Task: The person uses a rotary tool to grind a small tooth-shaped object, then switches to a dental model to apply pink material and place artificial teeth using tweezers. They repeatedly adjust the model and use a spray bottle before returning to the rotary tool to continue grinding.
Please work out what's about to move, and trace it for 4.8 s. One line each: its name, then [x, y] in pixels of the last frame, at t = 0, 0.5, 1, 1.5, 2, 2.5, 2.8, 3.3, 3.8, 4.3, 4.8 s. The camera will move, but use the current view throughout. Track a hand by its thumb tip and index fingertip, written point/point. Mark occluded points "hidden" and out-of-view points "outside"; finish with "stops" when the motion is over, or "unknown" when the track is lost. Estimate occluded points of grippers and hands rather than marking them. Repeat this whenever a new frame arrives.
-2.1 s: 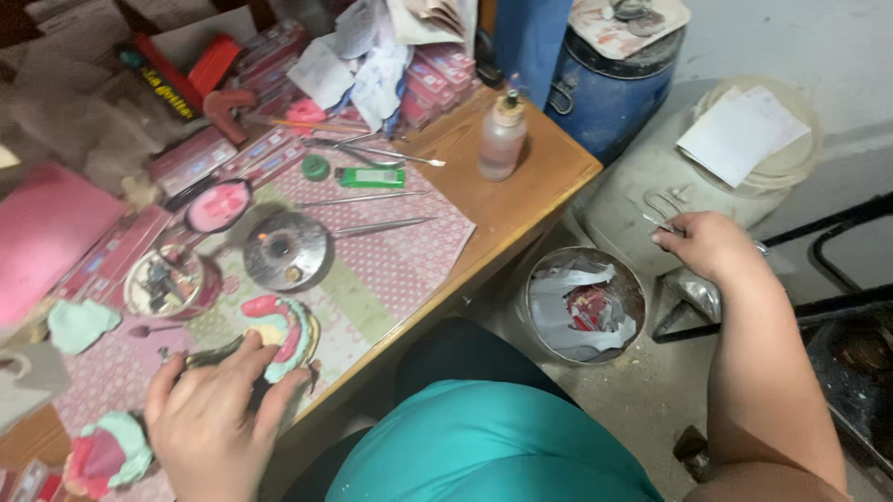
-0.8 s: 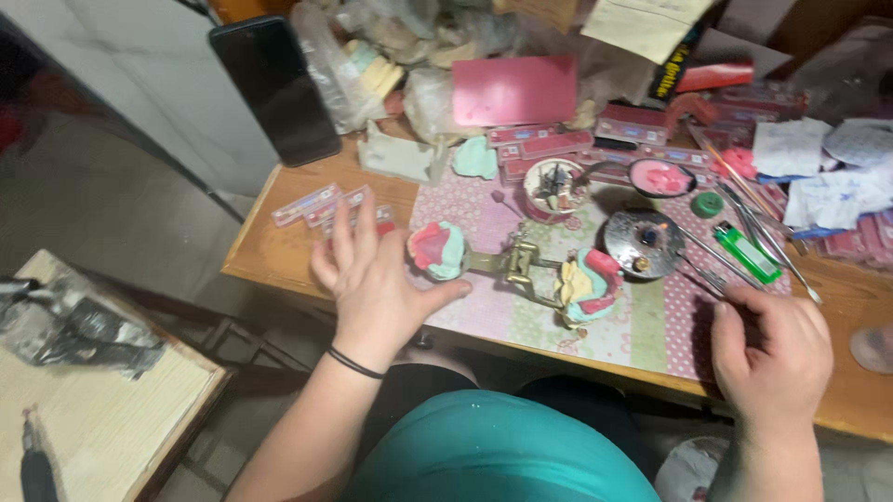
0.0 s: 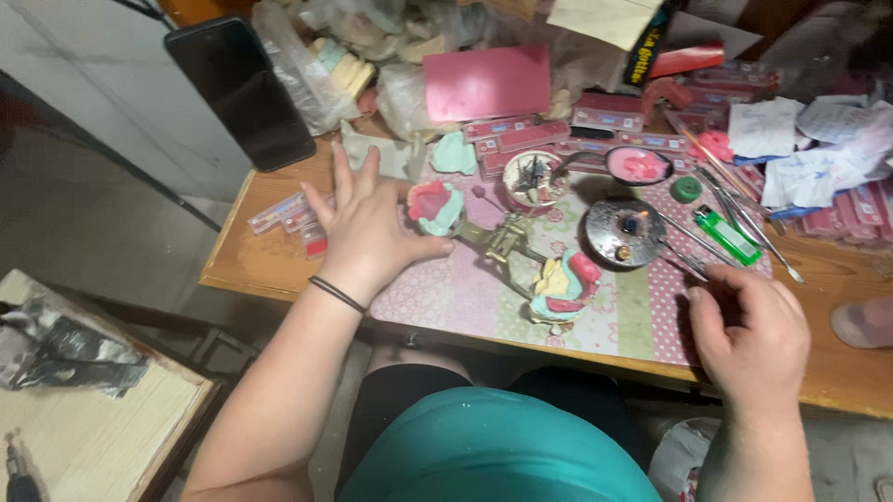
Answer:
clear case of artificial teeth: [278, 212] [278, 212] [274, 206] [240, 228] [355, 262] [358, 257] [345, 261] [347, 247] [356, 247] stops
left hand: [454, 248]/[411, 208] [232, 224]/[238, 214] [275, 241]/[267, 191] [215, 249]/[214, 230] [346, 275]/[345, 254] [343, 279]/[336, 239] [339, 283]/[331, 256] [334, 268]/[327, 256] stops
right hand: [698, 290]/[711, 276] [516, 342]/[516, 331] [302, 338]/[297, 255] [313, 292]/[307, 221] [382, 267]/[372, 252] [384, 244]/[383, 240] [371, 265]/[350, 261] [370, 281]/[343, 258] [372, 280]/[345, 258] [370, 283]/[348, 259] [364, 283]/[348, 256]

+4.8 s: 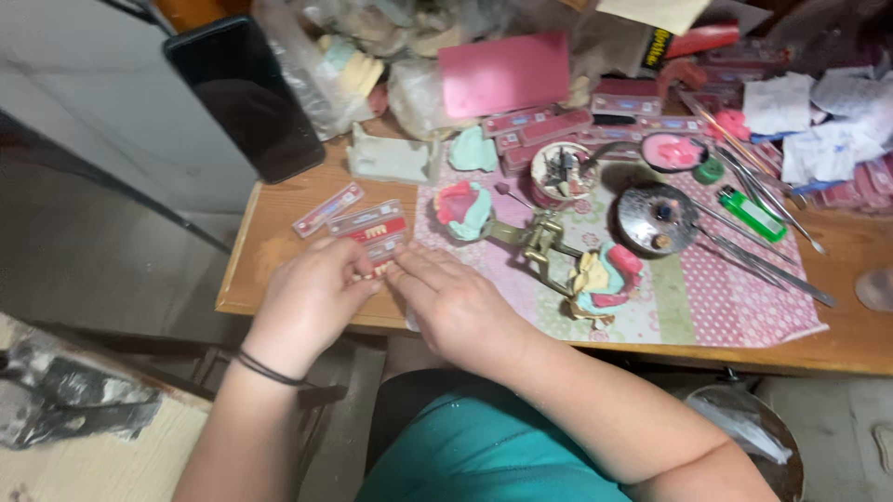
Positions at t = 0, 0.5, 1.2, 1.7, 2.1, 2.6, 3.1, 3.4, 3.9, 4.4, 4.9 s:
clear case of artificial teeth: [382, 255] [378, 259] [382, 259] [380, 260] [362, 264] [341, 257] stops
small artificial tooth: hidden hidden hidden hidden hidden [336, 300] [410, 324] [421, 329] [388, 422] outside outside
left hand: [371, 286]/[366, 273] [365, 288]/[363, 277] [365, 288]/[360, 279] [361, 292]/[356, 283] [362, 316]/[355, 307] [345, 302]/[332, 295] [415, 325]/[408, 322] [426, 337]/[415, 326] [332, 481]/[336, 475] outside outside
right hand: [407, 298]/[388, 271] [412, 298]/[393, 270] [411, 304]/[391, 276] [412, 305]/[389, 276] [410, 312]/[373, 280] [408, 312]/[377, 268] [414, 323]/[415, 329] [429, 326]/[427, 334] [392, 423]/[391, 431] outside outside

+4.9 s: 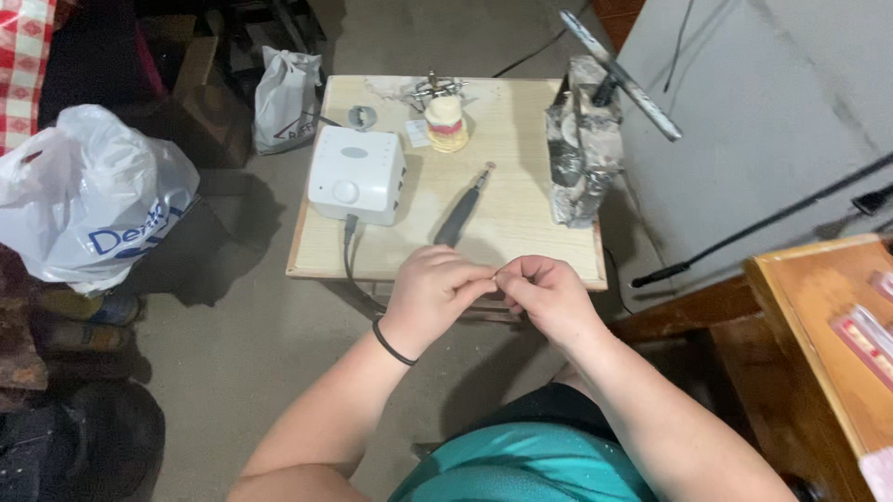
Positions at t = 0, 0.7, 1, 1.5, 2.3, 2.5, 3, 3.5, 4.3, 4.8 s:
small artificial tooth: [495, 278] [509, 284] [515, 287] [526, 293] [548, 284] [549, 286] [556, 290] stops
black rotary tool handpiece: [459, 213] [459, 213] [507, 226] [568, 308] [580, 293] [573, 297] stops
left hand: [497, 280]/[497, 272] [400, 219]/[404, 217] [389, 218]/[400, 217] [529, 297]/[530, 283] [544, 287]/[549, 277] [547, 289]/[550, 276] [554, 294]/[558, 284] stops
right hand: [502, 282]/[501, 291] [438, 210]/[473, 167] [505, 221]/[497, 198] [536, 298]/[532, 296] [559, 288]/[554, 280] [553, 297]/[552, 299] [540, 301]/[560, 308] [547, 303]/[565, 310] stops

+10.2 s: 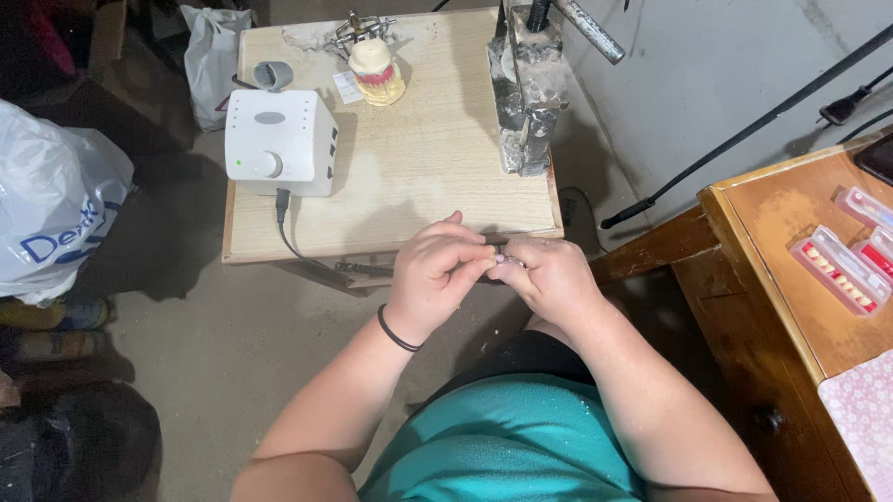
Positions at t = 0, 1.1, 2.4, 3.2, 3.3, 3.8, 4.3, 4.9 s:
black rotary tool handpiece: [518, 262] [514, 262] [512, 261] [515, 261] [515, 257] [508, 256] [533, 261] [534, 276]

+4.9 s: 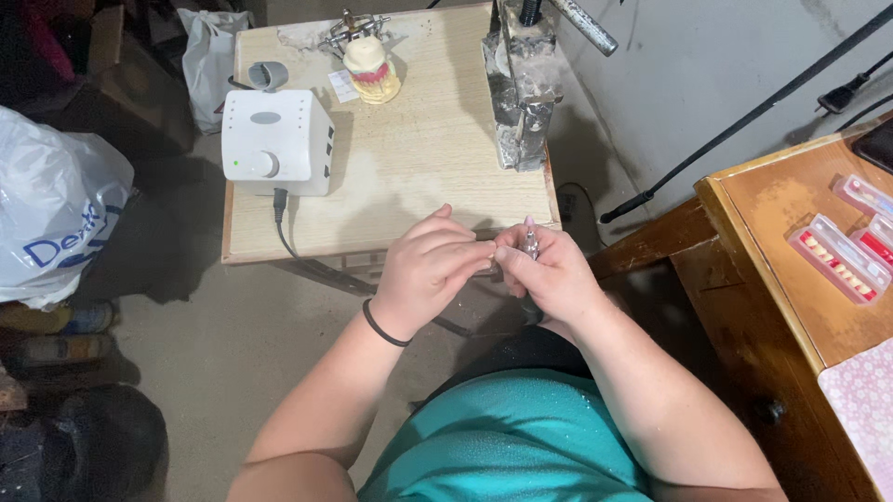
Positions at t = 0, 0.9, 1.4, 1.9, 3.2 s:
right hand: [496, 251]/[496, 260] [504, 257]/[498, 257] [499, 257]/[505, 273] [494, 262]/[502, 268] [479, 281]/[508, 282]

